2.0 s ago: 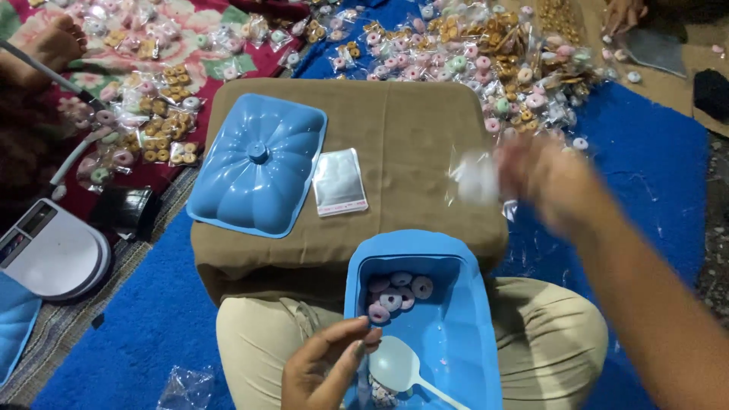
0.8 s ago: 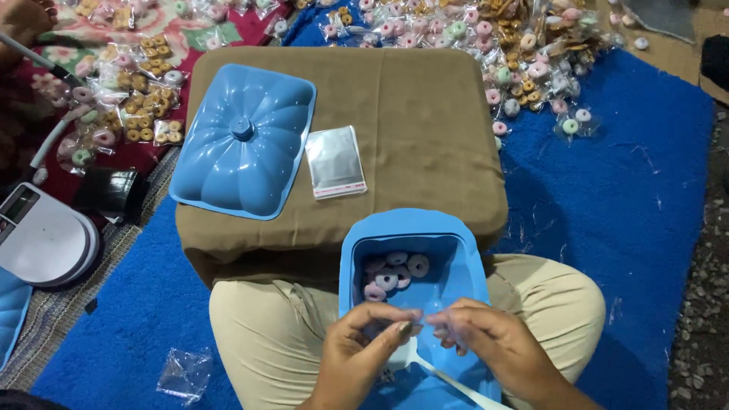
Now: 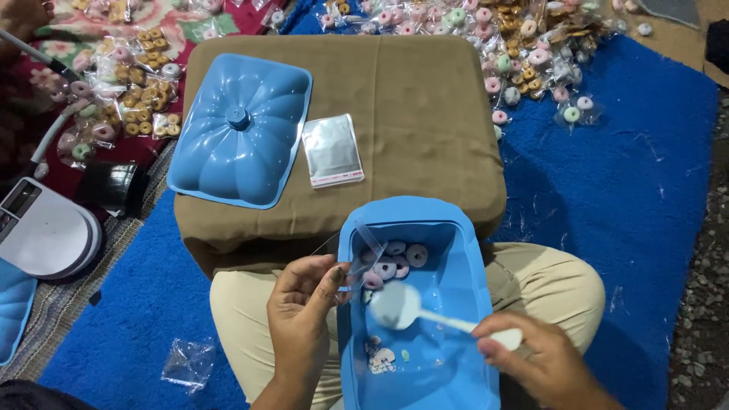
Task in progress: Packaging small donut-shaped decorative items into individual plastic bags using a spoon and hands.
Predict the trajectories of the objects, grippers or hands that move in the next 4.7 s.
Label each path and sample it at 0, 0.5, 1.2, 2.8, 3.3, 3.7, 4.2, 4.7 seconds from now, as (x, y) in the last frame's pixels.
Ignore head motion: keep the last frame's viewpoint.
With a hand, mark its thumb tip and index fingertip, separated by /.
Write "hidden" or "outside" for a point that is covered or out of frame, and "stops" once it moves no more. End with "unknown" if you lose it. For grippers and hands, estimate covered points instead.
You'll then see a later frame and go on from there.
white plastic spoon: (424, 314) (421, 290) (477, 264) hidden (524, 276) (505, 290) (474, 302) (417, 349)
clear plastic bag: (353, 257) (355, 252) (386, 269) (421, 276) (412, 273) (401, 278) (366, 247) (428, 279)
pink mini donut: hidden (375, 275) (411, 251) (420, 279) (408, 281) (390, 285) (341, 255) (404, 282)
left hand: (337, 274)/(332, 260) (339, 271)/(335, 259) (370, 282)/(368, 269) (404, 279)/(409, 260) (395, 280)/(400, 260) (402, 285)/(404, 259) (353, 251)/(349, 226) (412, 275)/(422, 235)
right hand: (482, 346)/(476, 338) (496, 302)/(482, 305) (622, 289)/(598, 284) unknown

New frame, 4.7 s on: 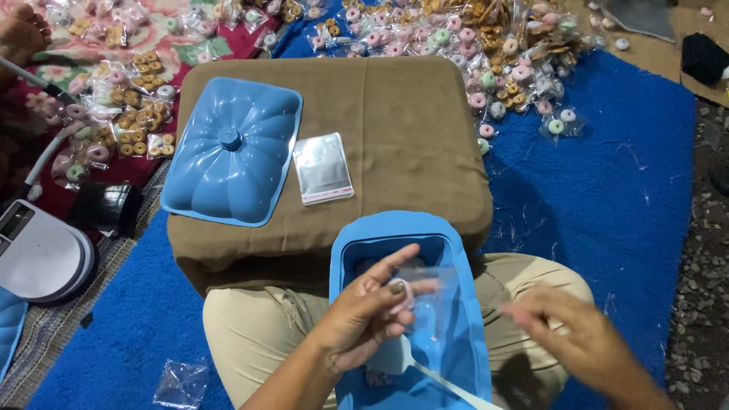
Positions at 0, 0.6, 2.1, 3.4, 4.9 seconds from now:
clear plastic bag: (421, 292) (433, 265) (424, 288) (411, 278) (448, 322)
pink mini donut: (399, 295) (423, 280) (415, 309) (406, 293) (448, 332)
thin adhesive backing strip: hidden (443, 235) (494, 244) (495, 260) hidden
left hand: (406, 288)/(415, 248) (403, 285)/(414, 261) (398, 294)/(401, 259) (383, 277)/(379, 238) (416, 298)/(433, 280)
right hand: (514, 327)/(493, 316) (455, 284)/(453, 275) (528, 231)/(523, 231) (503, 265)/(495, 269) (497, 305)/(469, 299)

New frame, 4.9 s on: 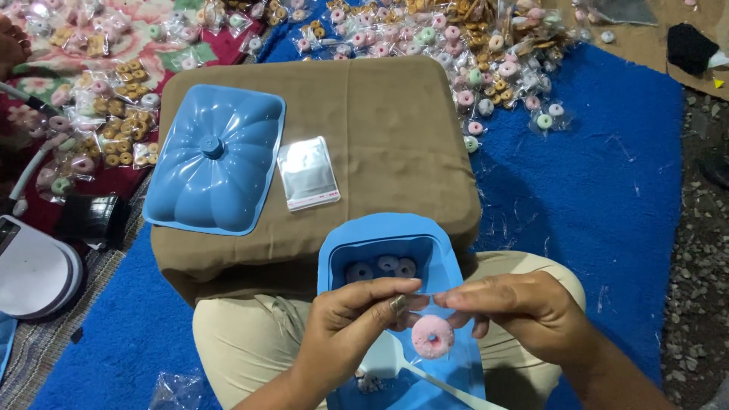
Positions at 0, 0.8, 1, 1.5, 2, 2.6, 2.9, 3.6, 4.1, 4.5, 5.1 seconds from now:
clear plastic bag: (432, 327) (437, 317) (442, 307) (459, 316) (504, 122) hidden hidden hidden hidden hidden hidden
pink mini donut: (432, 337) (437, 327) (437, 317) (455, 321) (494, 123) hidden hidden hidden hidden hidden hidden
clear plastic bag: hidden hidden hidden hidden (303, 165) (324, 175) (320, 176) (412, 233) (465, 259) (497, 241) (422, 278)
clear plastic bag: hidden hidden hidden hidden hidden (319, 174) (317, 176) (403, 236) (304, 162) (318, 171) (292, 188)
left hand: (399, 304)/(416, 284) (417, 308)/(412, 265) (419, 303)/(412, 263) (406, 301)/(405, 258) (332, 202)/(328, 195) (338, 192)/(325, 194) (331, 188)/(325, 184) (391, 258)/(381, 237) (310, 155)/(320, 161) (309, 148)/(308, 125) (420, 285)/(422, 265)
right hand: (481, 307)/(452, 302) (494, 311)/(454, 301) (492, 289)/(463, 254) (483, 292)/(469, 288) (540, 119)/(538, 111) (458, 264)/(446, 241) (450, 279)/(435, 259) (417, 267)/(405, 251) (468, 265)/(464, 261) (482, 268)/(483, 257) (440, 295)/(440, 286)

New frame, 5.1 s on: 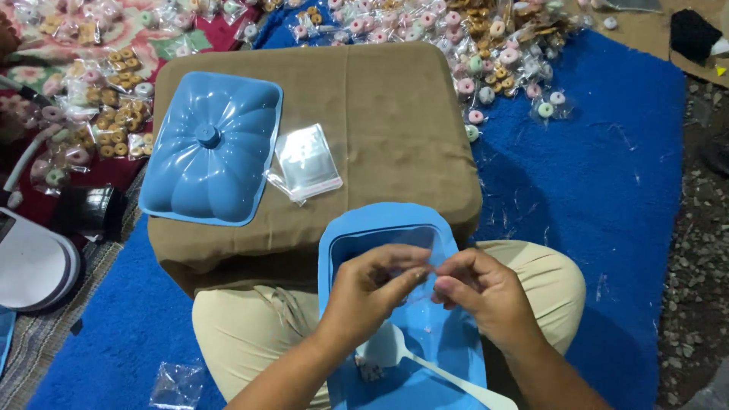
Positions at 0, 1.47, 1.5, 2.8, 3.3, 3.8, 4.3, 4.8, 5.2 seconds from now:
white plastic spoon: (408, 354) (412, 285) (415, 286) (442, 273) (483, 274) (473, 278) (476, 286) (490, 286) (495, 284)
clear plastic bag: (424, 264) (321, 245) (321, 245) (336, 246) (360, 248) (376, 270) (375, 280) (378, 275) (381, 267)
pink mini donut: hidden (356, 258) (356, 258) (390, 253) (415, 252) (406, 260) (407, 269) (405, 273) (392, 270)
left hand: (422, 272)/(424, 251) (310, 255)/(304, 246) (310, 254)/(304, 246) (326, 246)/(323, 237) (350, 244)/(345, 235) (377, 263)/(374, 256) (380, 269)/(383, 271) (380, 269)/(387, 268) (376, 268)/(386, 262)
right hand: (441, 282)/(441, 273) (501, 268)/(484, 275) (501, 272)/(483, 278) (544, 300)/(526, 293) (623, 322)/(605, 307) (614, 328)/(590, 314) (600, 388)/(562, 354) (616, 408)/(580, 359) (605, 379)/(580, 369)

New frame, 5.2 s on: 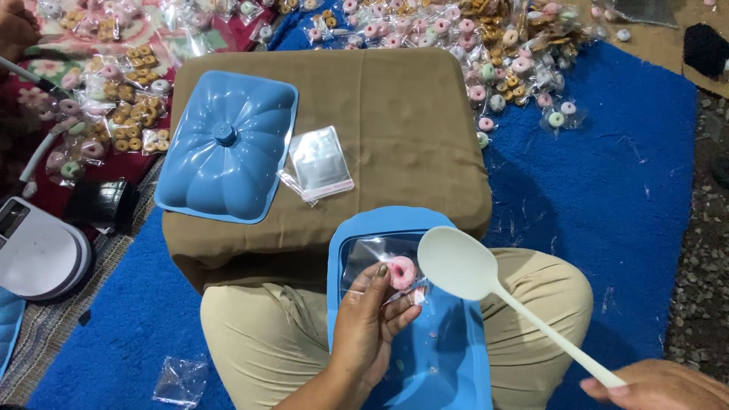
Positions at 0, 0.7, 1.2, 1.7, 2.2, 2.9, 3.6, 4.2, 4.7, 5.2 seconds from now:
white plastic spoon: (501, 292) (469, 337) (416, 366) stops
clear plastic bag: (390, 269) (369, 244) (419, 263) (434, 262) (431, 255) (436, 269) (434, 277) (427, 292) (427, 285) (401, 274)
pink mini donut: (400, 272) (356, 248) (404, 263) (431, 270) (429, 280) (443, 296) (430, 302) (428, 306) (415, 303) (395, 297)
thin adhesive backing strip: hidden hidden hidden hidden (436, 225) (439, 238) (441, 243) (471, 243) (499, 243) (526, 226)
left hand: (385, 269)/(394, 264) (362, 246)/(373, 237) (420, 266)/(417, 245) (437, 300)/(426, 254) (428, 274)/(420, 264) (433, 291)/(426, 277) (412, 275)/(418, 264) (418, 285)/(423, 257) (392, 286)/(398, 260) (363, 283)/(362, 254)
right hand: (609, 391)/(585, 380) (560, 367)/(541, 359) (504, 313)/(486, 284) (465, 281)/(455, 277) (478, 267)/(475, 230) (462, 288)/(461, 282) (461, 300)/(464, 290) (428, 264)/(427, 253) (539, 231)/(537, 236) (537, 226)/(544, 234)

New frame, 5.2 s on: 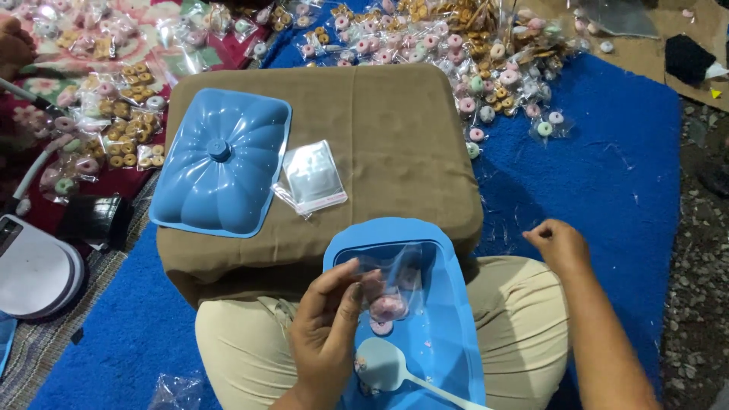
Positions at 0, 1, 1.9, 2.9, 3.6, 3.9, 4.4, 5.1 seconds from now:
clear plastic bag: (393, 285) (407, 288) (421, 322) (430, 323) (478, 110) hidden hidden hidden
pink mini donut: (387, 307) (411, 308) (422, 333) (427, 331) (477, 106) hidden hidden hidden
clear plastic bag: (300, 188) (300, 188) (300, 188) (300, 188) (303, 184) (331, 175) (433, 260) (353, 248)
left hand: (355, 294)/(354, 265) (380, 291)/(379, 252) (382, 306)/(397, 293) (414, 319)/(404, 271) (315, 206)/(319, 193) (332, 209)/(330, 195) (414, 286)/(412, 277) (334, 236)/(331, 221)
right hand: (529, 233)/(536, 241) (440, 284)/(442, 278) (458, 303)/(431, 300) (463, 319)/(448, 312) (542, 191)/(555, 147) (489, 246)/(475, 224) (431, 279)/(430, 267) outside/(486, 403)

